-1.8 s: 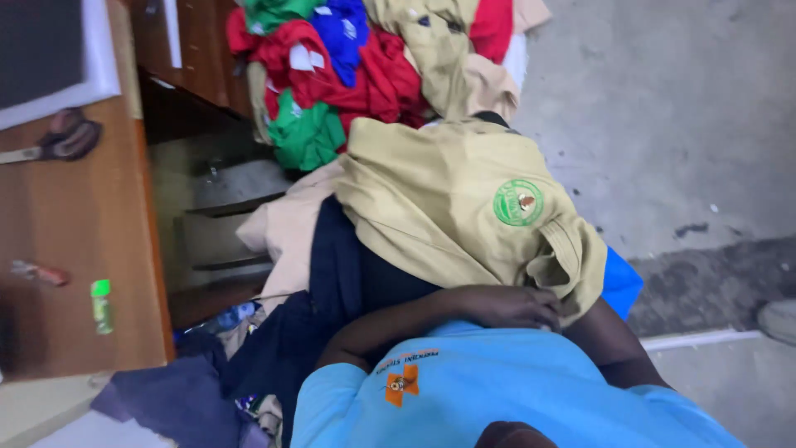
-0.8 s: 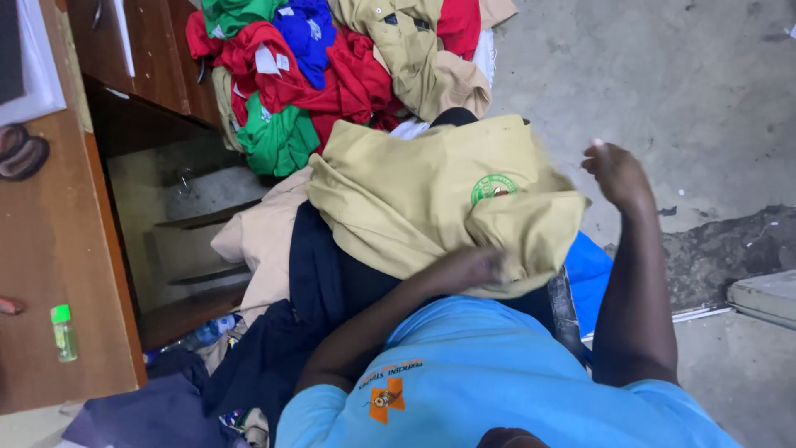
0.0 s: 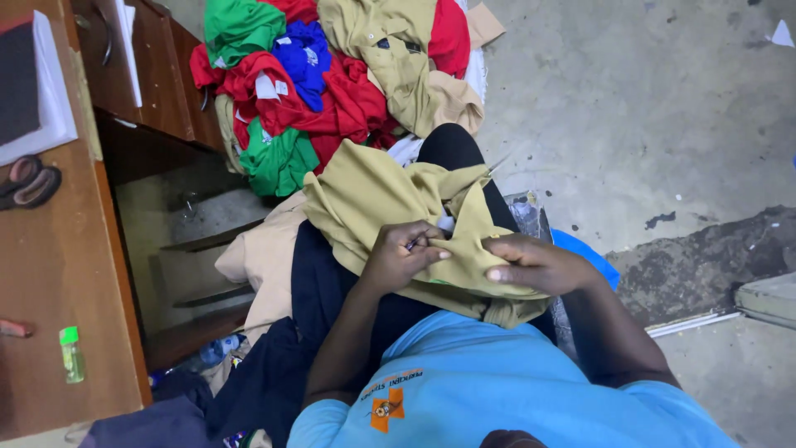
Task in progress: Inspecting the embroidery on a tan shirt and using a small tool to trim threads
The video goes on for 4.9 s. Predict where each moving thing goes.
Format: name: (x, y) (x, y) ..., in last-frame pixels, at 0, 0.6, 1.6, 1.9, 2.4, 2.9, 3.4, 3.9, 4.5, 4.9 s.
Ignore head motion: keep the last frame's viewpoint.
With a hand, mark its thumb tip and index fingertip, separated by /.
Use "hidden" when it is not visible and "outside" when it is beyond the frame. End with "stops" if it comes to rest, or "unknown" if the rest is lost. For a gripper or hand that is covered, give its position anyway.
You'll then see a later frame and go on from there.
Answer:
tan shirt with green embroidered logo: (429, 214) (441, 229) (423, 229) (424, 230) (421, 228) (419, 229) stops
purple thread snips: (412, 245) (414, 215) (431, 260) stops
left hand: (448, 254)/(443, 237) (433, 228)/(413, 194) (442, 268)/(444, 249) (436, 269)/(442, 252) (437, 268)/(439, 251) (435, 268)/(439, 249) (439, 269)/(443, 254) (433, 269)/(437, 254) (435, 268)/(440, 261) (439, 269)/(440, 253)
right hand: (488, 272)/(488, 275) (505, 276)/(488, 244) (503, 261)/(489, 232) (497, 268)/(486, 243) (496, 265)/(489, 242) (496, 267)/(486, 241) (494, 271)/(482, 241) (498, 267)/(488, 242) (496, 270)/(490, 244) (487, 276)/(479, 249)

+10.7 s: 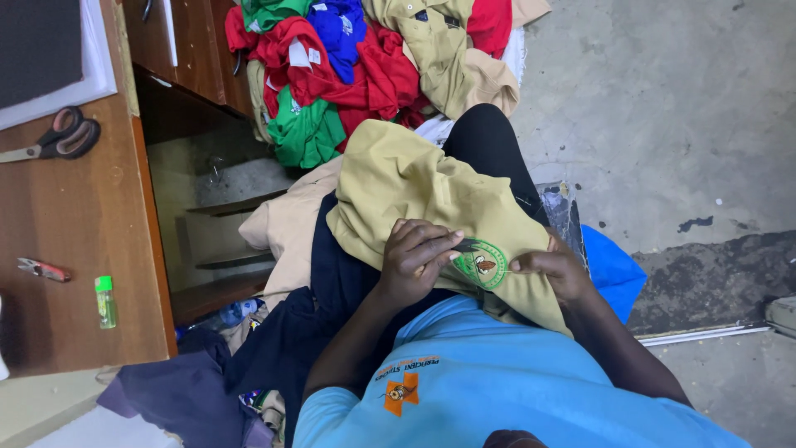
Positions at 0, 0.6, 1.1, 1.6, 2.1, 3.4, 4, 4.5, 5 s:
purple thread snips: (454, 244) (456, 241) (457, 240) (456, 268) (435, 244) (460, 243) stops
left hand: (460, 250)/(464, 234) (461, 250)/(464, 234) (461, 244)/(466, 234) (478, 300)/(482, 263) (448, 236)/(436, 199) (470, 253)/(478, 227) (464, 251)/(473, 233) stops
right hand: (509, 262)/(500, 250) (507, 265)/(497, 250) (509, 259)/(503, 247) (517, 220)/(511, 226) (509, 230)/(504, 225) (515, 233)/(509, 197) (511, 241)/(509, 207) (511, 244)/(508, 215) (506, 247)/(504, 218)

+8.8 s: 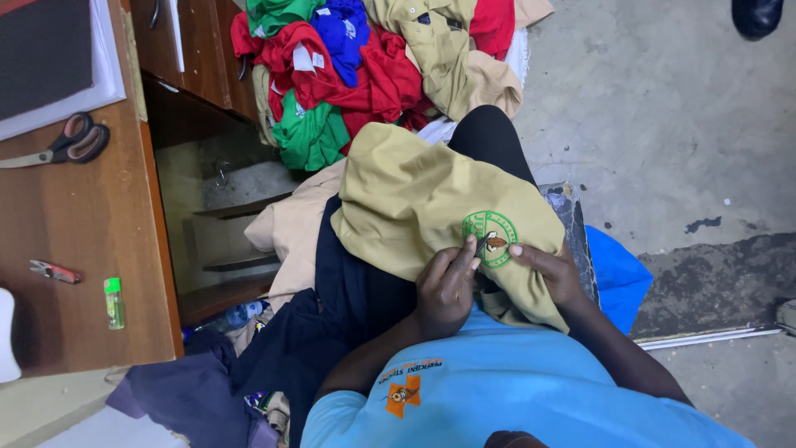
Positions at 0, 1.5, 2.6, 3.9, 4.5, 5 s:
purple thread snips: (471, 255) (458, 241) (459, 243) (464, 245) stops

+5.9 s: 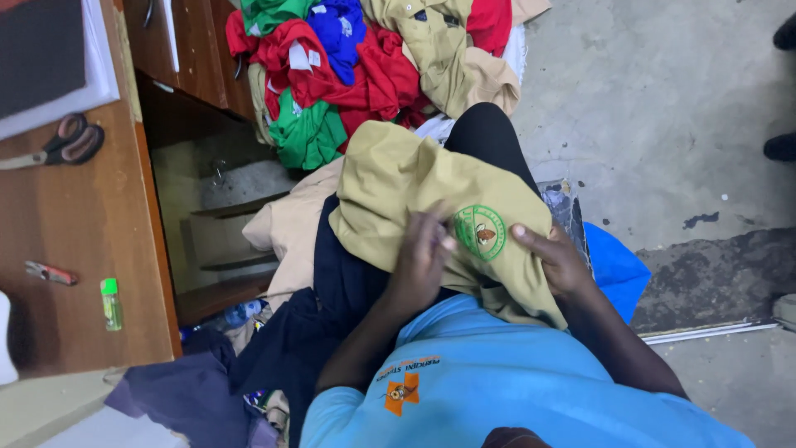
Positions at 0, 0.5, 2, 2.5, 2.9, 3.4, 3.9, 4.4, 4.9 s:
purple thread snips: (440, 239) (474, 252) (453, 254) (448, 254) (451, 256) (452, 254) (451, 251) (448, 253) (454, 249)
left hand: (445, 236)/(443, 208) (481, 257)/(481, 235) (463, 262)/(463, 240) (462, 264)/(463, 246) (459, 261)/(462, 251) (457, 259)/(461, 248) (462, 261)/(463, 240) stops
right hand: (512, 223)/(505, 221) (509, 227)/(506, 214) (536, 230)/(501, 222) (535, 227)/(500, 220) (530, 234)/(499, 224) (525, 250)/(503, 236) (536, 243)/(523, 232) (525, 246)/(517, 228) (525, 241)/(514, 228)

